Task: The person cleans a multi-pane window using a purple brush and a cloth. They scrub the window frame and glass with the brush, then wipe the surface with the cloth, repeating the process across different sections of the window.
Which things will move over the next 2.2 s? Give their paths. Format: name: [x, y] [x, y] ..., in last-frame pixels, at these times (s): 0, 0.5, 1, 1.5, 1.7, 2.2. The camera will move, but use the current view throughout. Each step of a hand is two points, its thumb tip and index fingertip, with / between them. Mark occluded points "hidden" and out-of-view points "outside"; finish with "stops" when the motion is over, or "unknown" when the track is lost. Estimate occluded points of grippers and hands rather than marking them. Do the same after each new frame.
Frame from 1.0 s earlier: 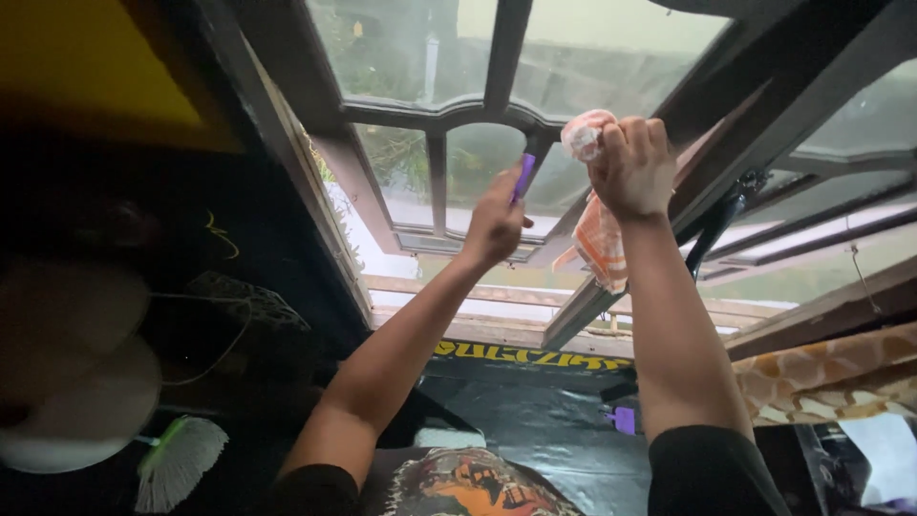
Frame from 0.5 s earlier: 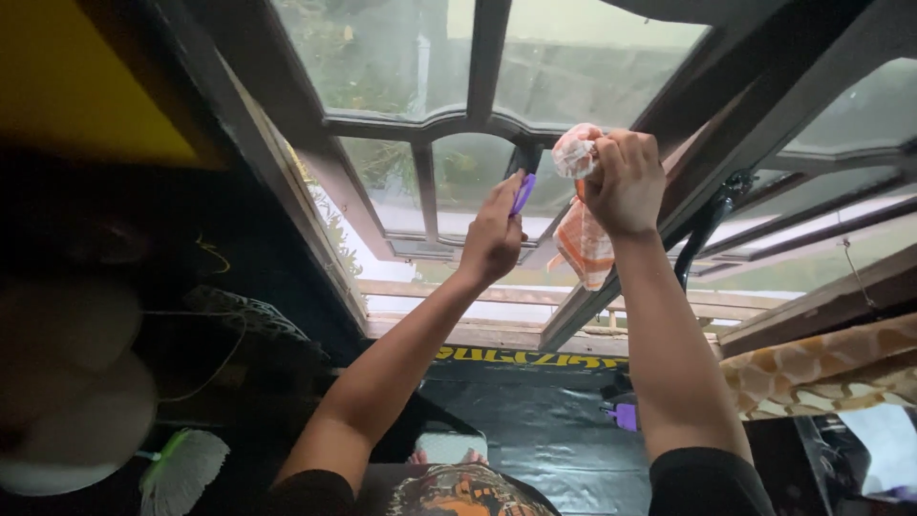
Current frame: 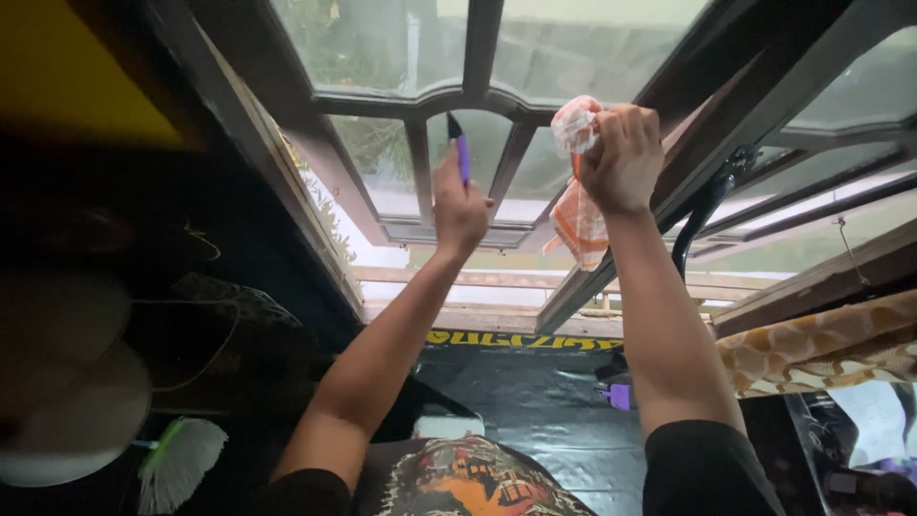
purple hand brush with black bristles: [460, 149] [483, 158] [457, 180] [383, 71] [394, 54] [400, 36]
left hand: [473, 184]/[455, 141] [462, 192]/[480, 144] [448, 217]/[467, 177] [377, 125]/[397, 76] [380, 102]/[410, 68] [378, 80]/[411, 51]

